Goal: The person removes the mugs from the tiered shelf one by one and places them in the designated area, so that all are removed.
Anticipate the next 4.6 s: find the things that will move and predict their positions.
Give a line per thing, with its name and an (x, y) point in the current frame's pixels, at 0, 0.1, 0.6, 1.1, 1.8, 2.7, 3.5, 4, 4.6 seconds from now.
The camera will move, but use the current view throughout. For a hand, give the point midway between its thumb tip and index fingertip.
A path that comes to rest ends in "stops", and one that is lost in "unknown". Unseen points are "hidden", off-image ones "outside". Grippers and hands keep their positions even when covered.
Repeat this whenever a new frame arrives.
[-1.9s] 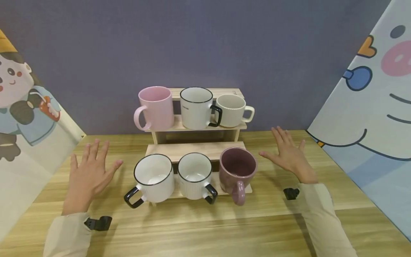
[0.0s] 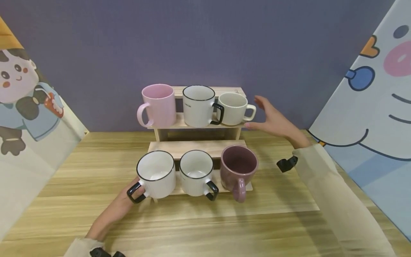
small cream mug: (232, 109) (232, 109) (232, 109) (232, 109) (233, 110) (243, 111) (258, 112) (266, 113) (263, 121)
right hand: (253, 110) (251, 108) (244, 104) (237, 104) (237, 104) (246, 106) (262, 108) (270, 110) (266, 117)

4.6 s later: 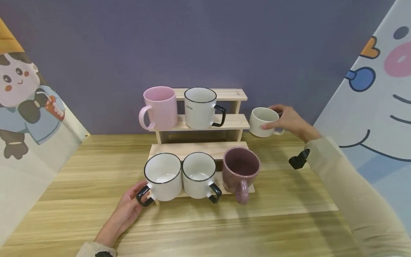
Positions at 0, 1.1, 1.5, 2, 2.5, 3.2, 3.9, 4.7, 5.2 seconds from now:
small cream mug: (264, 122) (258, 134) (257, 138) (256, 141) (256, 143) (256, 144) stops
right hand: (267, 119) (261, 133) (260, 136) (259, 140) (258, 143) (259, 143) (261, 136) (257, 123) (250, 111)

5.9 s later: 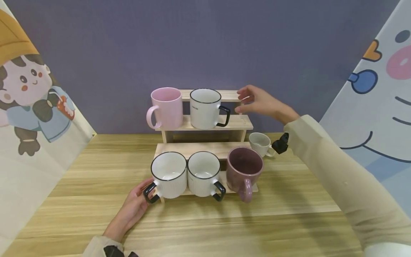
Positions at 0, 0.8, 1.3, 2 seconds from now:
right hand: (240, 101) (223, 93) (216, 94) (208, 98)

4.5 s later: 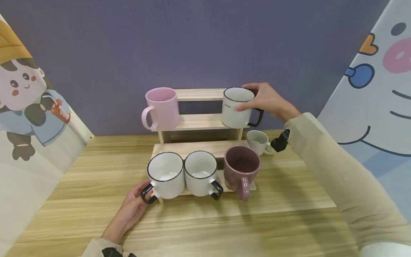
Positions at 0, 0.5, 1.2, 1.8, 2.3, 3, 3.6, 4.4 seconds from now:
white black-rimmed mug with lettering: (238, 108) (246, 107) (257, 107) (267, 108) (276, 111) (282, 118) (285, 123) (290, 130)
right hand: (241, 97) (249, 96) (261, 97) (272, 99) (281, 101) (288, 108) (292, 114) (295, 121)

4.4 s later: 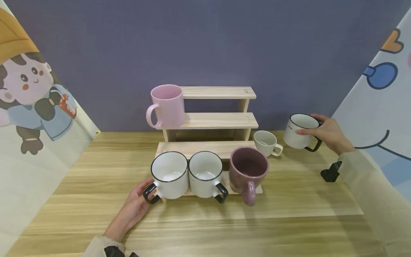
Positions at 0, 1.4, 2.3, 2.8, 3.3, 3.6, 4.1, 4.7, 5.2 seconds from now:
white black-rimmed mug with lettering: (301, 131) (294, 140) (290, 141) (291, 144) (288, 147) stops
right hand: (307, 123) (303, 132) (302, 137) (299, 138) (304, 136) (306, 132) (296, 122) (277, 115) (264, 109)

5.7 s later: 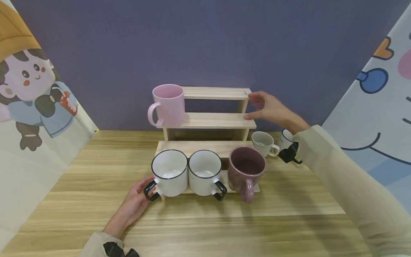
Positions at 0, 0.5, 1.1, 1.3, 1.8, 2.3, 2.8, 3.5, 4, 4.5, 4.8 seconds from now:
light pink mug: (169, 106) (169, 106) (169, 106) (169, 106) (169, 106) (170, 106) (170, 105) (182, 103) (202, 100) (218, 100) hidden
right hand: (248, 105) (229, 101) (208, 93) (198, 93) (178, 90) (172, 90) (169, 95) (180, 92) (201, 87) (218, 87) unknown

